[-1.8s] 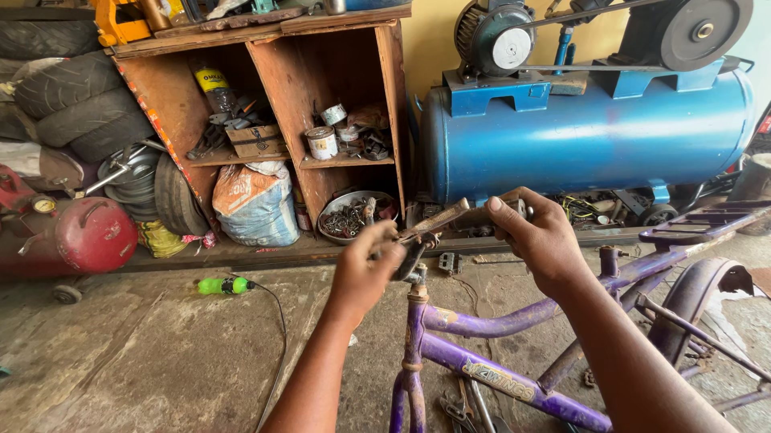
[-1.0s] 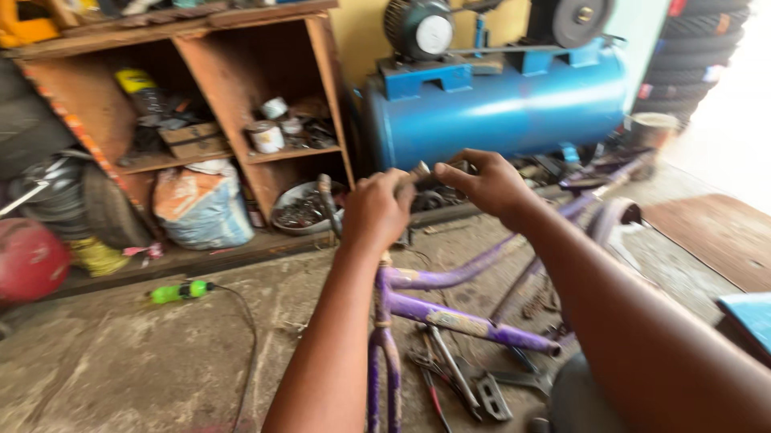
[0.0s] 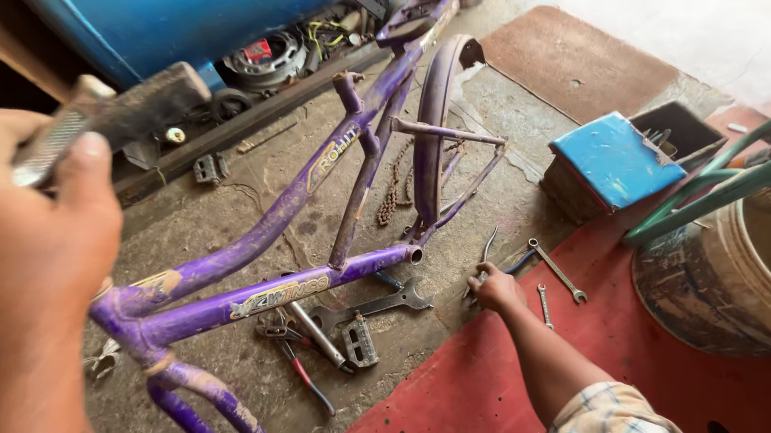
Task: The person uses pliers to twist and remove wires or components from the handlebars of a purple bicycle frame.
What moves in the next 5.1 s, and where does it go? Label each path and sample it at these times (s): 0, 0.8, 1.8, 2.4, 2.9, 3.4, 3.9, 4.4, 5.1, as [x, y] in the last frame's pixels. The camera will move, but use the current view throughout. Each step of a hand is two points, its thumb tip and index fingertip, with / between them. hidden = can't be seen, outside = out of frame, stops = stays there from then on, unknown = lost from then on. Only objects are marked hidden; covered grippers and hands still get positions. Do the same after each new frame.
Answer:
pliers with one dark blue handle: [496, 262] [539, 161] hidden hidden hidden hidden outside outside outside
left hand: [86, 148]/[69, 150] [72, 130]/[24, 123] outside outside outside outside outside outside outside
right hand: [469, 280]/[480, 269] [555, 178]/[531, 173] outside outside outside outside [84, 273]/[69, 261] [51, 148]/[25, 113] [39, 157]/[22, 112]

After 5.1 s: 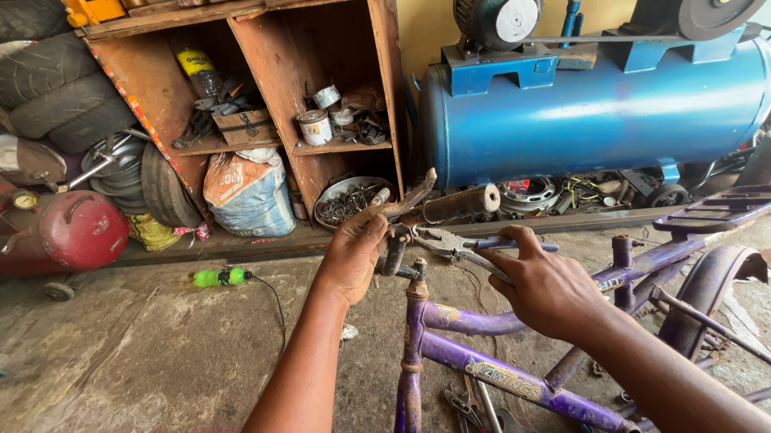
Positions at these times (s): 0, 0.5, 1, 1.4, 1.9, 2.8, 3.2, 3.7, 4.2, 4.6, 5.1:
pliers with one dark blue handle: [467, 247] [465, 253] [471, 252] [488, 256] [472, 222] [417, 277] [405, 291] [389, 334] [389, 338] [406, 355] [392, 367]
purple bicycle frame with handlebars: [508, 322] [508, 322] [508, 322] [524, 315] [522, 332] [504, 374] [510, 377] [496, 391] stops
left hand: [380, 220]/[393, 216] [427, 266]/[378, 265] [507, 257]/[508, 245] [414, 245]/[403, 244] [402, 246]/[411, 258] [382, 324]/[379, 327] [376, 329]/[365, 341] [398, 327]/[415, 321] [387, 330]/[408, 322] [398, 340]/[417, 341] [386, 341]/[396, 336]
right hand: [493, 283]/[484, 251] [497, 279]/[494, 257] [514, 272]/[516, 252] [532, 279]/[531, 264] [498, 260]/[505, 248] [434, 290]/[432, 300] [431, 311]/[430, 313] [420, 351]/[411, 337] [417, 356]/[408, 322] [388, 296]/[375, 290] [371, 293]/[371, 278]

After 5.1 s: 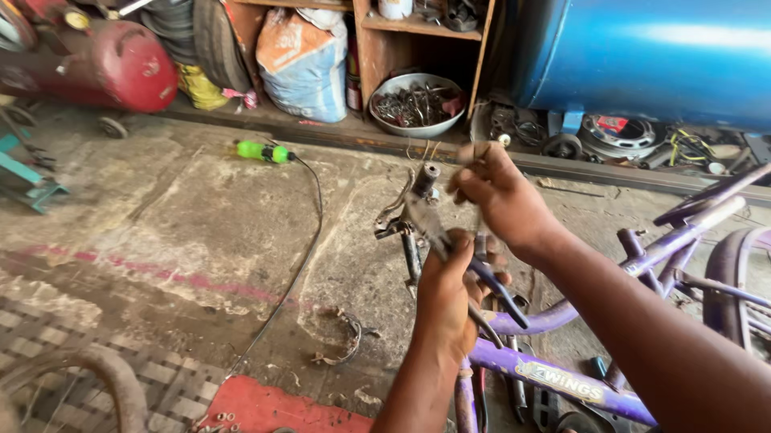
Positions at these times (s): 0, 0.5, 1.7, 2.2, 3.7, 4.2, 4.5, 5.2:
pliers with one dark blue handle: [464, 262] [429, 183] [456, 232] [453, 233] [456, 235] stops
small silver wrench: [479, 223] [434, 151] [391, 225] [393, 226] [414, 237] [415, 238] [414, 235] [393, 204]
left hand: [465, 233]/[474, 231] [422, 163]/[422, 190] [382, 226]/[384, 228] [384, 230]/[389, 233] [437, 258]/[427, 261] [432, 260]/[421, 260] [434, 260]/[425, 262] [392, 177]/[387, 193]
right hand: [458, 177]/[460, 162] [448, 234]/[450, 200] [489, 258]/[484, 238] [516, 250]/[490, 235] [518, 259]/[489, 233] [517, 257]/[491, 236] stops

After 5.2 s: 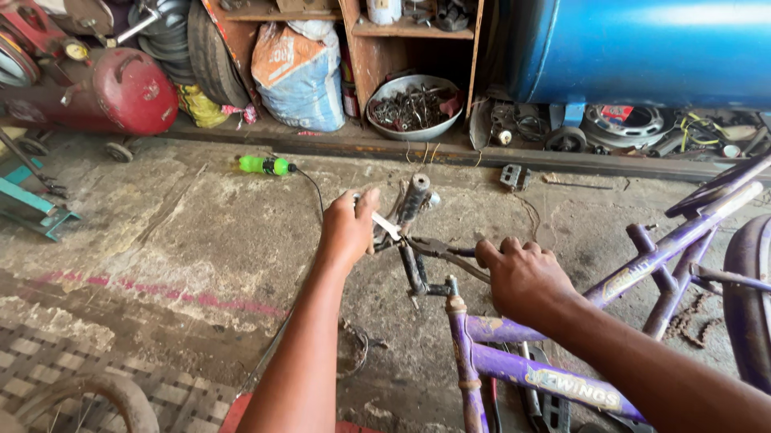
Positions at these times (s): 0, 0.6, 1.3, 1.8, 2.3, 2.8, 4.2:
small silver wrench: [381, 221] [382, 242] [388, 216] [381, 241] [404, 261] [403, 258] hidden
left hand: [377, 194]/[374, 210] [394, 237]/[388, 240] [392, 204]/[394, 220] [388, 237]/[391, 238] [404, 279]/[413, 263] [403, 282]/[413, 265] [408, 242]/[405, 250]
right hand: [507, 267]/[483, 253] [510, 268]/[480, 237] stops

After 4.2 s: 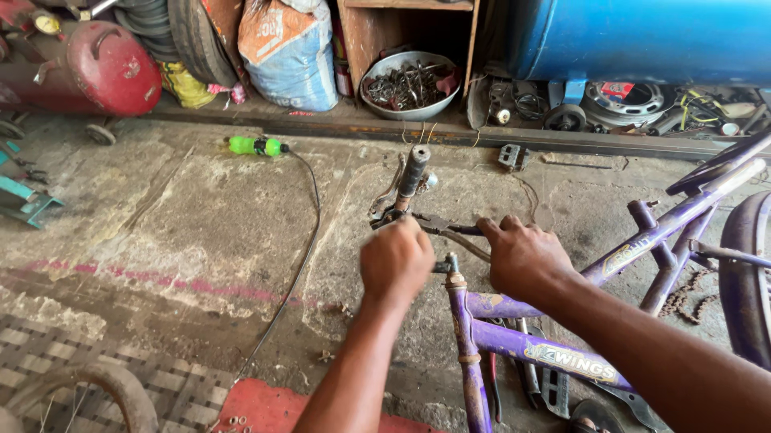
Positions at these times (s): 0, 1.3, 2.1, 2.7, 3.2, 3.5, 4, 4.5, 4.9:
small silver wrench: hidden [394, 218] [396, 235] [400, 238] [401, 237] [402, 236] [402, 243] [402, 241] [404, 235]
left hand: [410, 227]/[407, 234] [389, 220]/[387, 215] [401, 257]/[401, 244] [406, 230]/[403, 227] [386, 212]/[382, 215] [417, 255]/[409, 252] [427, 274]/[414, 263] [426, 272]/[414, 257] [428, 256]/[421, 248]
right hand: [513, 252]/[479, 219] [512, 249]/[479, 218] [509, 249]/[479, 219] [504, 243]/[476, 219] [500, 244]/[473, 217] [504, 241]/[477, 220] [507, 242]/[476, 217] [504, 245]/[477, 219] [509, 248]/[477, 219]

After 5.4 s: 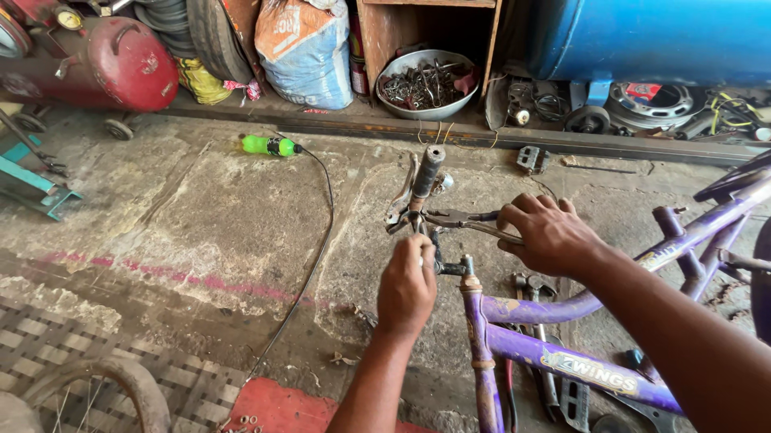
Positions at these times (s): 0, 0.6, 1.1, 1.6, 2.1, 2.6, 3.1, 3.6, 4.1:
pliers with one dark blue handle: [470, 220] [470, 221] [445, 241] [469, 216] [461, 222] [458, 224] stops
small silver wrench: [418, 235] [420, 234] [392, 217] [388, 232] [385, 227] [395, 222] [410, 238] [399, 236] [388, 234]
left hand: [428, 245]/[427, 243] [436, 244]/[433, 241] [383, 198]/[387, 215] [383, 213]/[378, 219] [372, 203]/[375, 212] [396, 221]/[397, 216] [417, 246]/[411, 230] [394, 170]/[392, 198] [397, 225]/[398, 224]
right hand: [500, 244]/[504, 226] [531, 229]/[504, 227] [495, 250]/[470, 246] [507, 242]/[489, 222] [501, 248]/[481, 223] [512, 251]/[475, 231] [509, 250]/[477, 236] [508, 250]/[481, 243] [505, 248]/[480, 242]

